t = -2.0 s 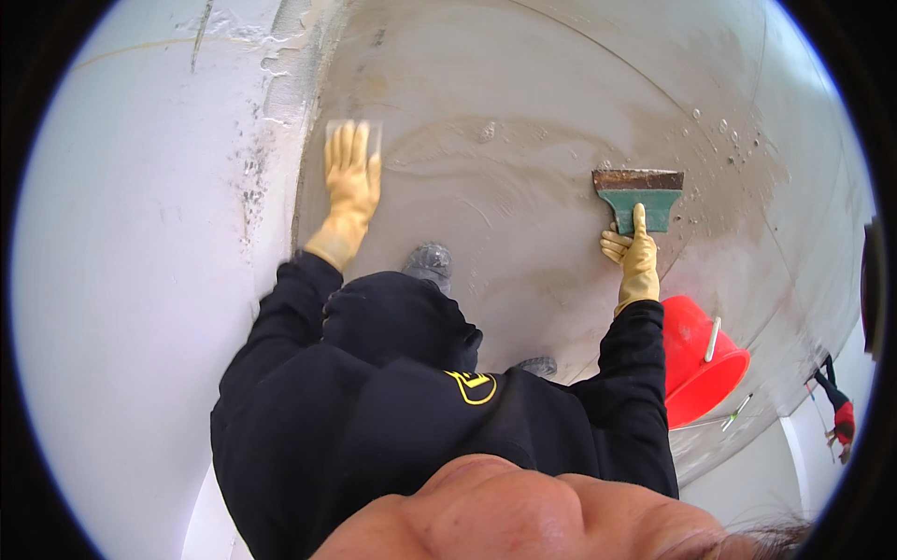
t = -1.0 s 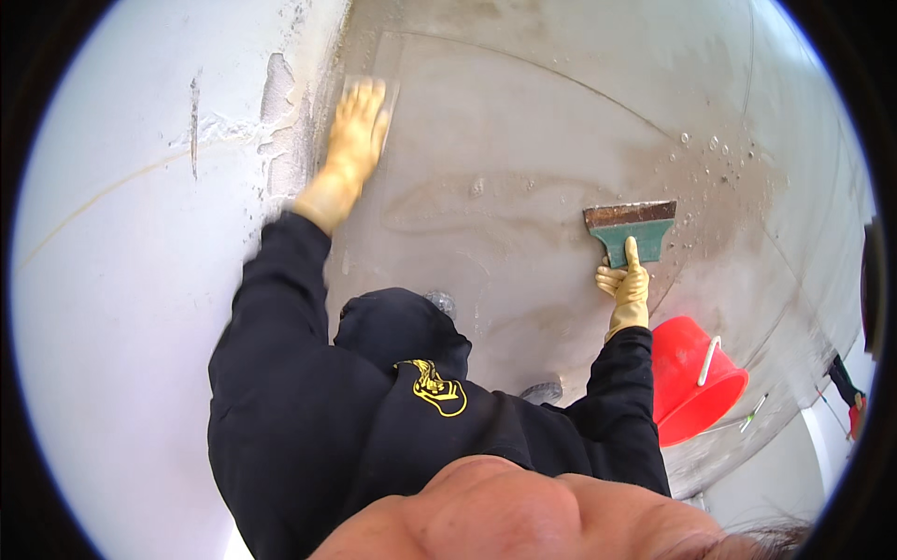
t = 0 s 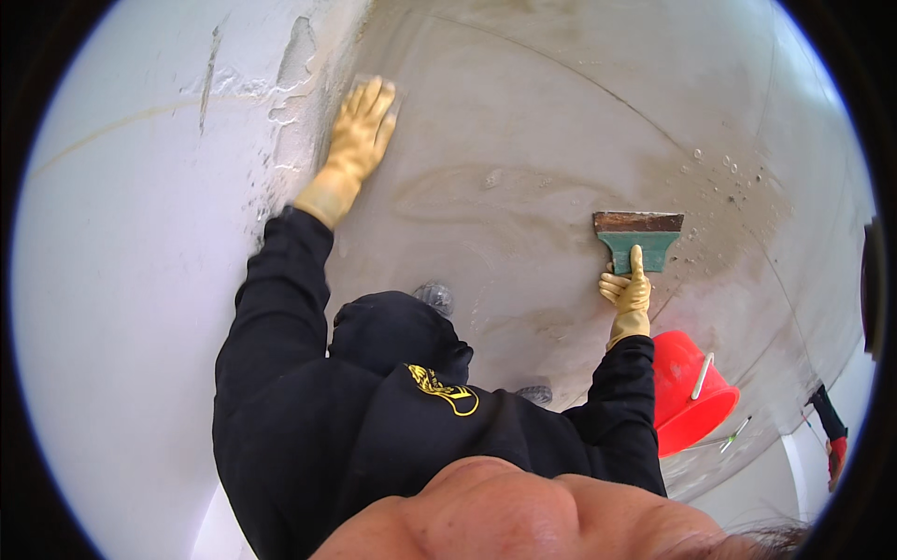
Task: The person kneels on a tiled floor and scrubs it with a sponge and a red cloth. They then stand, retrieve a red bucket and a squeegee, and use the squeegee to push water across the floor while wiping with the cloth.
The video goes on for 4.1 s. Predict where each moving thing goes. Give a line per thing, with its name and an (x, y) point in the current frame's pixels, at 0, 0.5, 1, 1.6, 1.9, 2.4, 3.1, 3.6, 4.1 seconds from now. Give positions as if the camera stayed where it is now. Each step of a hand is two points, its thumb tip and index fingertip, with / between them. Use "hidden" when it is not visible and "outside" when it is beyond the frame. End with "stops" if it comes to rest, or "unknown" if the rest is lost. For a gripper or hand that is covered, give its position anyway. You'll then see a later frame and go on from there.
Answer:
white rectangular sponge: (371, 101) (613, 119) (563, 188) (495, 201) (462, 157) (462, 151) (460, 142) (489, 284) (606, 236)
green hand squeegee scraper: (638, 234) (634, 235) (632, 234) (638, 264) (519, 264) (606, 266) (596, 344) (602, 365) (584, 348)
left hand: (388, 118)/(388, 89) (606, 131)/(622, 107) (551, 206)/(576, 183) (491, 216)/(509, 188) (471, 174)/(482, 147) (469, 170)/(477, 141) (471, 168)/(482, 138) (468, 291)/(487, 304) (584, 250)/(614, 251)
right hand: (637, 246)/(609, 267) (636, 247)/(608, 267) (631, 245)/(603, 268) (620, 281)/(622, 283) (529, 279)/(544, 257) (609, 293)/(614, 286) (589, 358)/(592, 349) (593, 370)/(599, 361) (585, 370)/(585, 362)

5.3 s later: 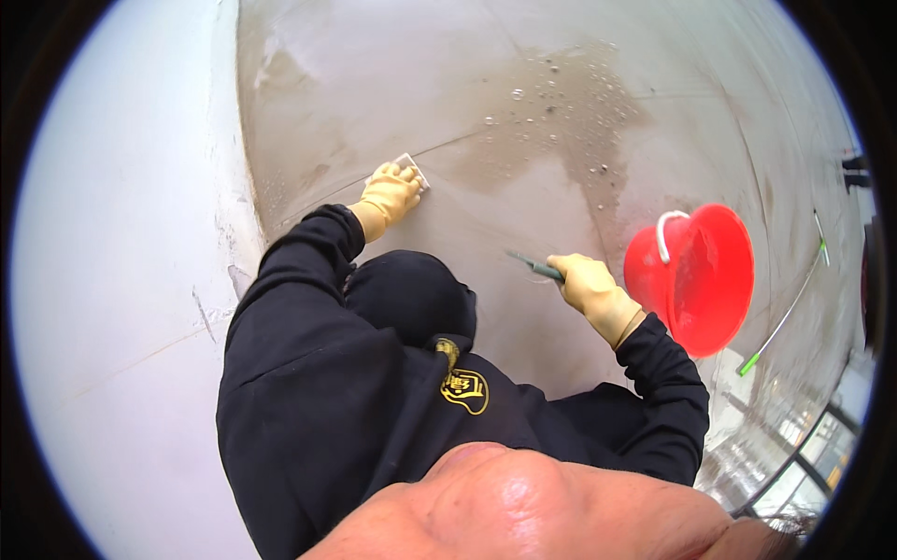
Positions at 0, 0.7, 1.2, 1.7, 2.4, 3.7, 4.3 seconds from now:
white rectangular sponge: (402, 178) (315, 276) (330, 297) stops
green hand squeegee scraper: (537, 266) (401, 222) (323, 237) (290, 217) (316, 239) (327, 92) (322, 110)
left hand: (412, 201)/(417, 183) (337, 281)/(325, 264) (353, 306)/(344, 281) stops
right hand: (563, 280)/(553, 271) (429, 217)/(426, 209) (333, 234)/(343, 230) (306, 219)/(315, 214) (324, 254)/(315, 236) (317, 84)/(333, 80) (316, 107)/(335, 107)

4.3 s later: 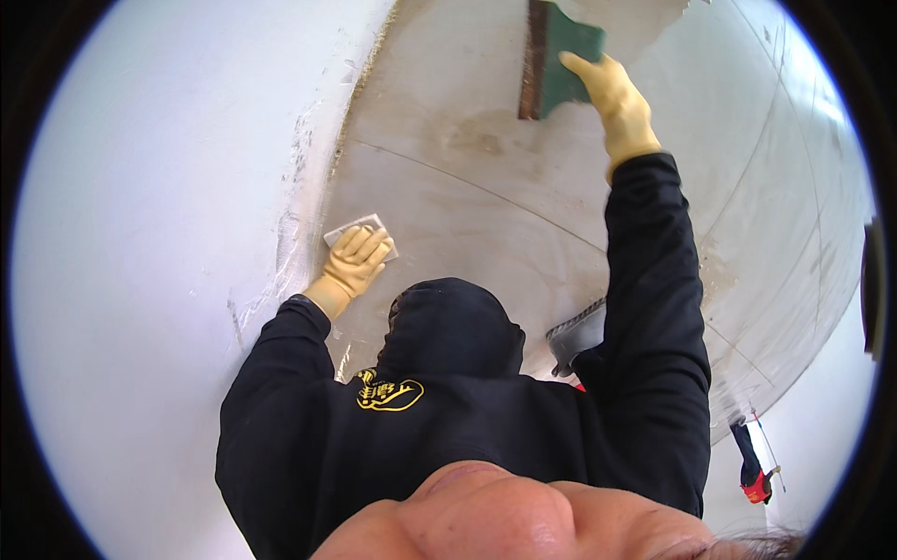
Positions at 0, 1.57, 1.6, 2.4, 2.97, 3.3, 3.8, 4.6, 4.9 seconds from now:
white rectangular sponge: (362, 242) (409, 51) (399, 72) (436, 117) (521, 68) (470, 72) (570, 56) (409, 119) (411, 119)
green hand squeegee scraper: (555, 59) (592, 174) (592, 174) (592, 175) (652, 207) (644, 205) (647, 203) (463, 48) outside
left hand: (381, 265)/(391, 243) (442, 50)/(430, 16) (426, 79)/(412, 44) (460, 141)/(452, 109) (528, 109)/(543, 83) (481, 99)/(484, 63) (571, 88)/(584, 60) (431, 133)/(430, 100) (435, 135)/(432, 102)
right hand: (562, 59)/(566, 67) (603, 185)/(597, 183) (602, 185)/(597, 183) (605, 185)/(599, 182) (662, 213)/(655, 209) (652, 216)/(645, 211) (655, 214)/(648, 210) (471, 36)/(488, 29) outside

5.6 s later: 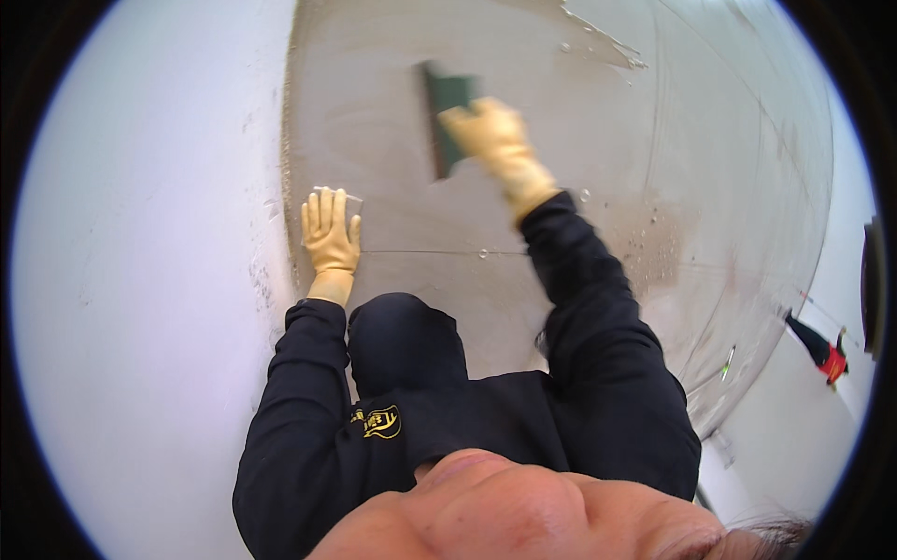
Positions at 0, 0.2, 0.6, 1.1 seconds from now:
green hand squeegee scraper: (446, 116) (409, 153) (599, 199) (625, 255)
right hand: (455, 116)/(472, 122) (426, 152)/(451, 154) (595, 203)/(602, 215) (632, 256)/(644, 266)

